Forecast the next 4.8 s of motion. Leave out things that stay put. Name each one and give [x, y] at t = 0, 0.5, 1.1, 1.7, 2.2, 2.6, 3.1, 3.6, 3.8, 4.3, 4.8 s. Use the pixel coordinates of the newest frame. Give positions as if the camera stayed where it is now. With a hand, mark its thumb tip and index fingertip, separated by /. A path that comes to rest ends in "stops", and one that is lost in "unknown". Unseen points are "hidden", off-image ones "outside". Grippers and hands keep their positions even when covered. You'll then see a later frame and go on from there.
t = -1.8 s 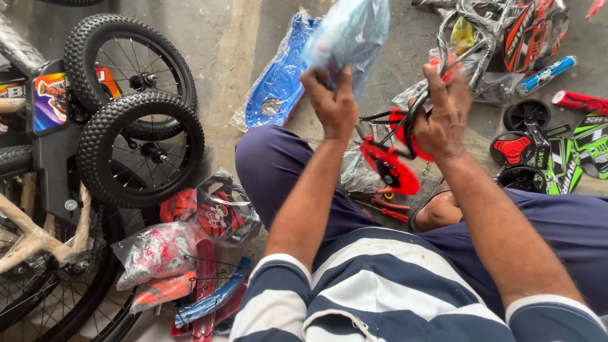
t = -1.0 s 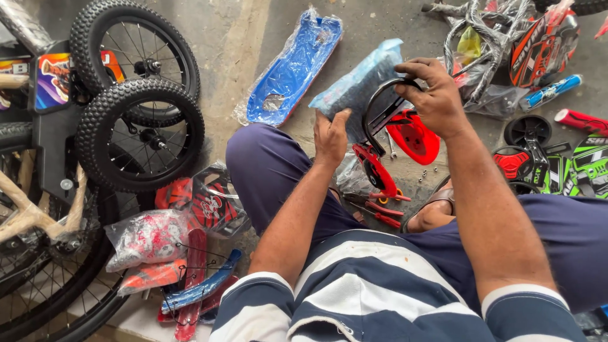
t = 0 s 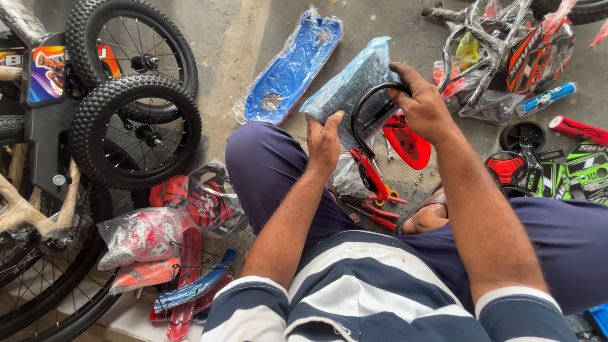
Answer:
backrest pad in light blue plastic wrap: [351, 91] [354, 94] [352, 97] [355, 99] [367, 97] [365, 103] [376, 94] [381, 99] stops
black tube frame with red side guards: [376, 128] [378, 128] [376, 127] [375, 129] [386, 131] [390, 129] [394, 127] [392, 131] [390, 133] [393, 131] [387, 133]
small silver nut: hidden hidden hidden hidden hidden hidden [443, 177] [400, 109] [398, 109] hidden hidden
left hand: [338, 113]/[324, 101] [336, 116]/[327, 103] [332, 123]/[328, 108] [334, 103]/[307, 74] [374, 108]/[347, 55] [380, 107]/[357, 55] [383, 103]/[357, 57] [391, 109]/[366, 66] stops
right hand: [389, 90]/[391, 64] [393, 96]/[389, 65] [390, 82]/[380, 72] [378, 87]/[371, 79] [427, 96]/[424, 77] [424, 185]/[426, 181] [435, 175]/[439, 171] [405, 113]/[405, 102] [404, 115]/[404, 103] [400, 121]/[408, 113] [402, 119]/[409, 120]

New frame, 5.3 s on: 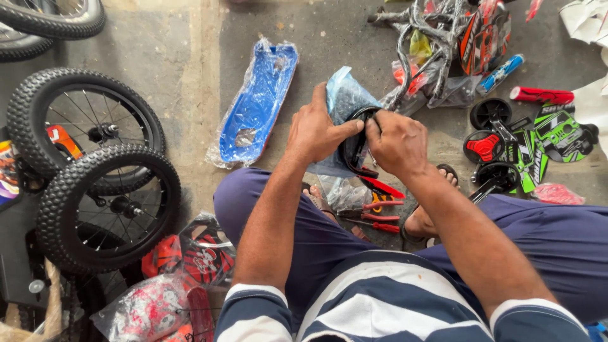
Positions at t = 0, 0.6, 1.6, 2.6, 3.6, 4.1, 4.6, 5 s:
backrest pad in light blue plastic wrap: [348, 112] [347, 113] [316, 107] [333, 106] [337, 109] stops
black tube frame with red side guards: [361, 147] [360, 142] [353, 121] [359, 125] stops
small silver nut: hidden hidden [399, 178] [355, 142] hidden hidden hidden hidden
left hand: [359, 127]/[322, 85] [360, 124]/[324, 87] [327, 104]/[301, 69] [346, 112]/[303, 78] [349, 118]/[308, 79] stops
right hand: [369, 122]/[378, 125] [368, 117]/[376, 124] [397, 182]/[399, 180] [362, 145]/[357, 137] [346, 148]/[361, 149] [348, 152]/[359, 150] [347, 147]/[360, 151] [348, 145]/[361, 153]

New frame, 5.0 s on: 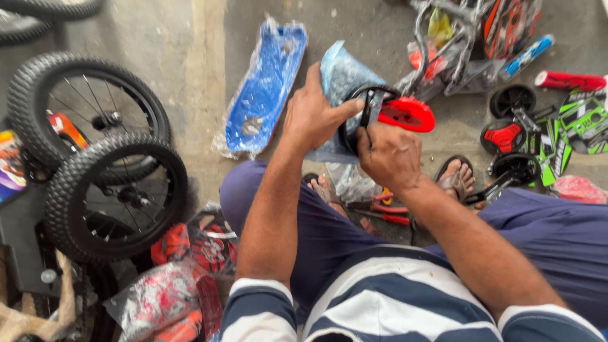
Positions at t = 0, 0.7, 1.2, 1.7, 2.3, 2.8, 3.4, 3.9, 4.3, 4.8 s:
backrest pad in light blue plastic wrap: [348, 93] [349, 108] [341, 108] [342, 106] [344, 103] [342, 97] [352, 98] [349, 107] [344, 110] [342, 112]
black tube frame with red side guards: [373, 112] [364, 142] [361, 138] [360, 139] [367, 135] [366, 122] [375, 117] [375, 113] [375, 111] [371, 109]
left hand: [359, 105]/[319, 65] [358, 128]/[333, 71] [352, 124]/[318, 70] [355, 119]/[320, 66] [355, 122]/[320, 66] [355, 113]/[314, 62] [359, 114]/[319, 64] [363, 101]/[326, 70] [361, 99]/[330, 86] [356, 99]/[330, 95]
right hand: [358, 133]/[372, 141] [383, 120]/[386, 94] [375, 112]/[375, 95] [375, 111]/[372, 94] [363, 136]/[384, 99] [342, 163]/[353, 155] [356, 143]/[367, 146] [361, 133]/[374, 137] [362, 133]/[374, 135] [366, 118]/[380, 125]

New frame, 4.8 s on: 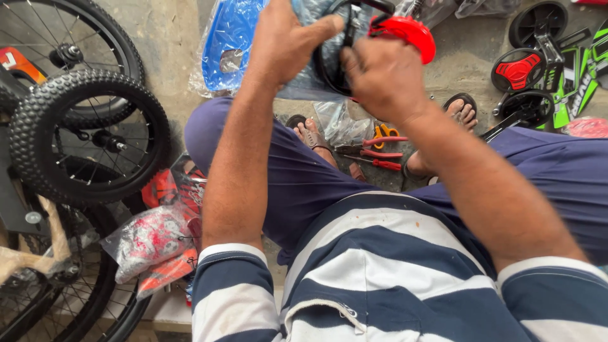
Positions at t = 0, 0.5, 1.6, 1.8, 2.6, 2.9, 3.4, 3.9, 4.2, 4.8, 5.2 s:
backrest pad in light blue plastic wrap: [318, 40] [286, 23] [322, 21] [335, 18] [343, 22] [342, 22] [344, 27] [342, 24] [349, 22] [352, 26] [345, 17]
black tube frame with red side guards: [353, 36] [327, 40] [351, 57] [358, 61] [358, 65] [355, 67] [354, 70] [358, 69] [360, 71] [364, 75] [357, 71]
small silver wrench: [380, 74] [380, 74] outside [412, 23] [381, 16] [365, 49] [340, 53] [358, 47] [330, 72] [339, 70] [338, 14]
left hand: [333, 22]/[304, 18] [286, 15]/outside [334, 29]/outside [343, 33]/outside [350, 43]/outside [351, 44]/outside [351, 46]/outside [353, 43]/outside [357, 47]/outside [356, 45]/outside [360, 41]/outside
right hand: [345, 47]/[364, 56] [411, 101]/[414, 94] outside [438, 30]/[435, 13] [427, 7]/outside [402, 60]/[396, 48] [386, 42]/[377, 31] [389, 48]/[400, 37] [360, 93]/[360, 75] [363, 117]/[363, 99] [357, 20]/[364, 22]

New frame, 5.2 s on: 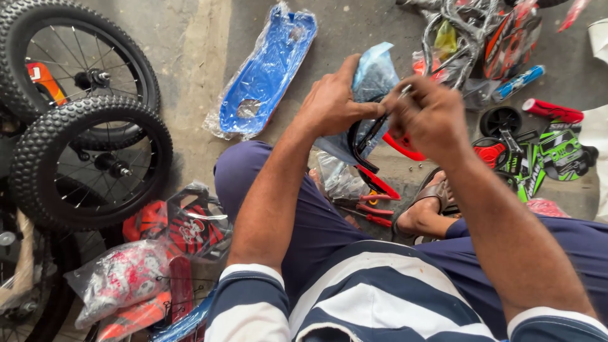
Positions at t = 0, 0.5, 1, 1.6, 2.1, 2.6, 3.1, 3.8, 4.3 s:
backrest pad in light blue plastic wrap: [369, 95] [356, 117] [357, 108] [356, 97] [350, 105] [354, 102] [358, 101] stops
black tube frame with red side guards: [372, 138] [359, 154] [359, 145] [363, 136] [362, 139] [370, 136] [364, 139] [368, 128] [370, 132]
small silver wrench: [397, 99] [464, 63] [390, 90] [401, 76] [417, 115] [385, 149] [371, 142] [364, 158] [410, 144]
left hand: [381, 115]/[358, 59] [355, 139]/[352, 75] [359, 133]/[351, 67] [363, 119]/[343, 57] [356, 126]/[337, 64] [363, 119]/[340, 62] [367, 120]/[342, 62] [365, 110]/[335, 57] [367, 114]/[337, 60]
right hand: [387, 101]/[389, 103] [462, 91]/[455, 97] [383, 128]/[387, 113] [395, 114]/[397, 103] [420, 141]/[415, 127] [411, 156]/[403, 148] [391, 135]/[380, 130] [364, 192]/[365, 175] [394, 147]/[398, 144]

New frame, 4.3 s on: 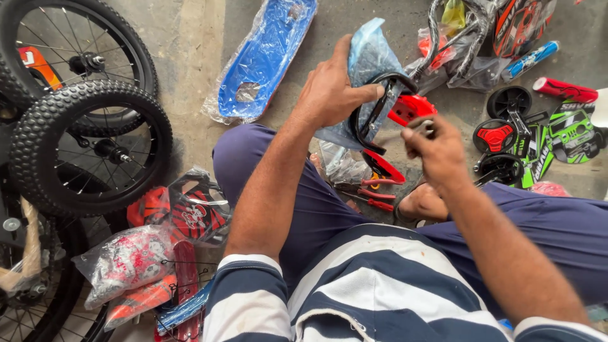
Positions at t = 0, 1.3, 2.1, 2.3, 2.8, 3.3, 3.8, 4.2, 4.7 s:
backrest pad in light blue plastic wrap: [371, 78] [376, 81] [377, 87] [382, 83] [386, 85] [384, 80] [382, 87] [380, 86] [364, 69]
black tube frame with red side guards: [382, 114] [372, 125] [385, 125] [390, 119] [390, 127] [392, 118] [383, 128] [385, 120] [369, 100]
small silver wrench: [424, 126] hidden [396, 122] [388, 145] [409, 121] [377, 151] [401, 113] [434, 80] hidden
left hand: [378, 95]/[347, 36] [384, 102]/[356, 42] [387, 105]/[359, 41] [388, 101]/[359, 42] [391, 106]/[365, 44] [390, 101]/[361, 42] [394, 107]/[367, 46] [387, 101]/[371, 37] [373, 74]/[364, 9]
right hand: [407, 129]/[411, 126] [408, 121]/[392, 112] [414, 96]/[415, 103] [399, 161]/[401, 152] [413, 104]/[423, 108] [367, 191]/[364, 173] [408, 93]/[412, 106] [433, 75]/[428, 76] [391, 85]/[396, 75]

